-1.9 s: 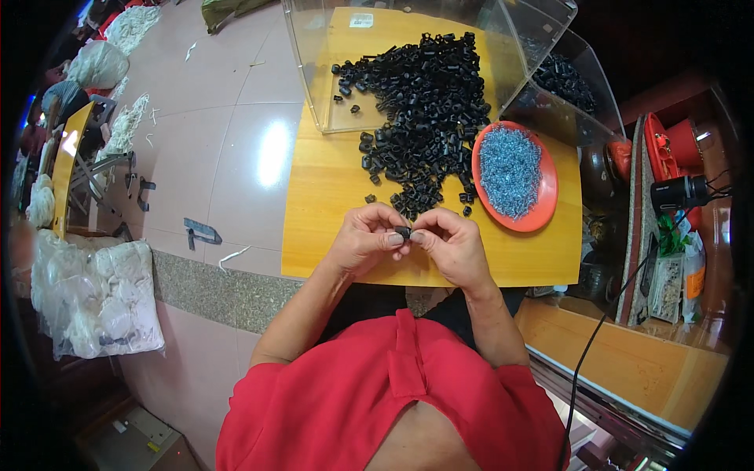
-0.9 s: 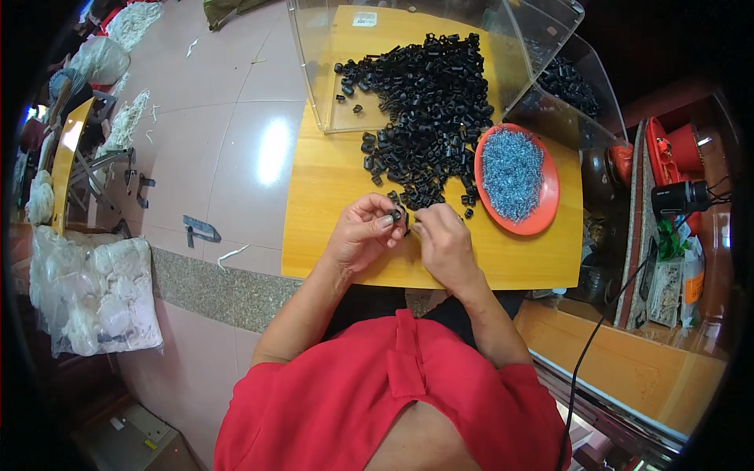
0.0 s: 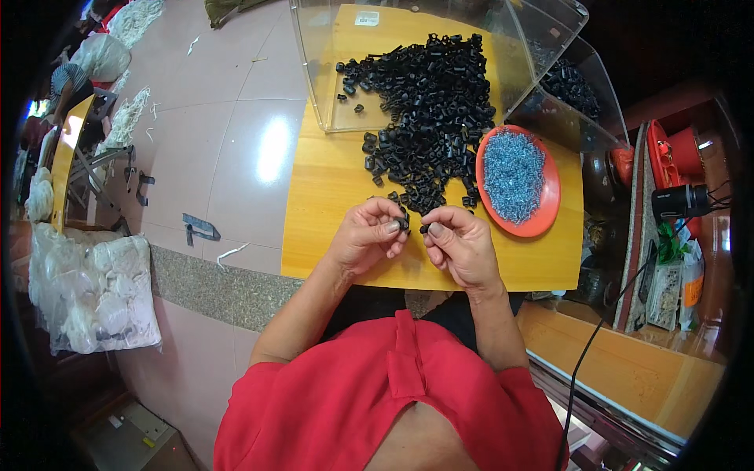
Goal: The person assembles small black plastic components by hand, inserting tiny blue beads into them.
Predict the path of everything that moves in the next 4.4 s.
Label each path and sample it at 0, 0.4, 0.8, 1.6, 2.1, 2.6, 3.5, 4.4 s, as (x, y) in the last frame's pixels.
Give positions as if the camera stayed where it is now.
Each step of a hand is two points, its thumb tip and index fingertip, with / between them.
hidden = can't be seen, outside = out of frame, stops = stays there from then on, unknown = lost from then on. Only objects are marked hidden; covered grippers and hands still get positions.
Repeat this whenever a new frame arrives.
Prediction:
black plastic cord-lock housing: (403, 221) (404, 224) (407, 226) (411, 232) (408, 237) (407, 236) hidden hidden
left hand: (393, 225)/(396, 214) (396, 224)/(398, 214) (399, 225)/(401, 218) (409, 237)/(411, 230) (406, 240)/(408, 235) (405, 237)/(407, 232) (405, 234)/(409, 217) (366, 157)/(371, 146)
right hand: (433, 228)/(426, 221) (425, 227)/(418, 214) (422, 229)/(415, 219) (421, 234)/(420, 227) (417, 241)/(415, 232) (410, 237)/(415, 235) (546, 208)/(545, 198) (545, 209)/(543, 197)

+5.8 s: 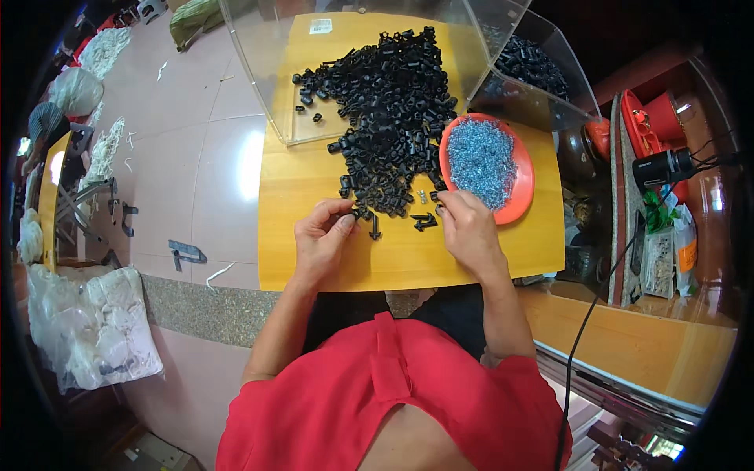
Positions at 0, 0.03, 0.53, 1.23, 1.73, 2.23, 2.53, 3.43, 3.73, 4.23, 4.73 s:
black plastic cord-lock housing: (355, 213) (355, 213) (360, 212) (360, 213) (356, 216) (360, 215) (367, 220) (356, 212) (357, 214) (364, 221) (370, 227)
black plastic plunger: (421, 217) (421, 217) (421, 217) (421, 217) (421, 217) (421, 217) hidden hidden hidden (387, 224) (377, 225)
small blue metal spring: hidden hidden hidden hidden hidden (425, 190) (379, 215) hidden hidden hidden hidden
left hand: (351, 218)/(352, 207) (351, 219)/(352, 206) (355, 221)/(357, 210) (354, 222)/(358, 206) (356, 223)/(355, 212) (358, 220)/(360, 211) (364, 226)/(366, 215) (351, 218)/(354, 208) (351, 219)/(355, 209) (360, 226)/(363, 220) (365, 229)/(370, 222)
right hand: (448, 210)/(446, 200) (445, 209)/(442, 201) (441, 194)/(437, 180) (437, 212)/(432, 204) (433, 201)/(429, 196) (431, 197)/(429, 190) (393, 216)/(389, 209) (413, 217)/(414, 206) (402, 218)/(410, 216) (392, 226)/(392, 222) (378, 228)/(374, 217)

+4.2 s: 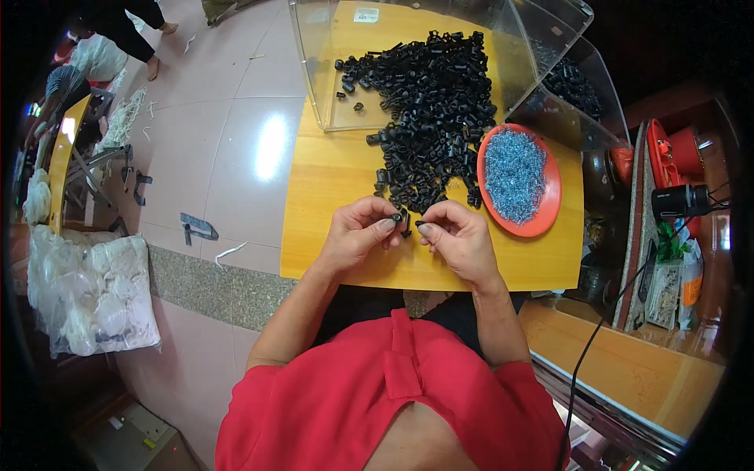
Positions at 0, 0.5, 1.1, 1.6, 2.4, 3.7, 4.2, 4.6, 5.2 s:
right hand: (425, 226)/(424, 222) (411, 226)/(408, 215) (410, 230)/(413, 224) (417, 226)/(419, 220) (410, 229)/(414, 226) (417, 223)/(414, 218) (413, 220)/(412, 214) stops

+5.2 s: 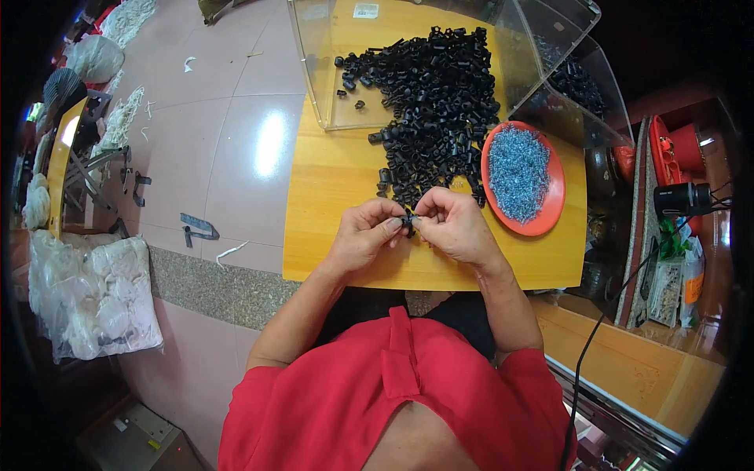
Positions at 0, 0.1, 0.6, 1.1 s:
right hand: (414, 220)/(417, 217) (413, 222)/(418, 218) (415, 228)/(418, 225) (406, 234)/(411, 230)

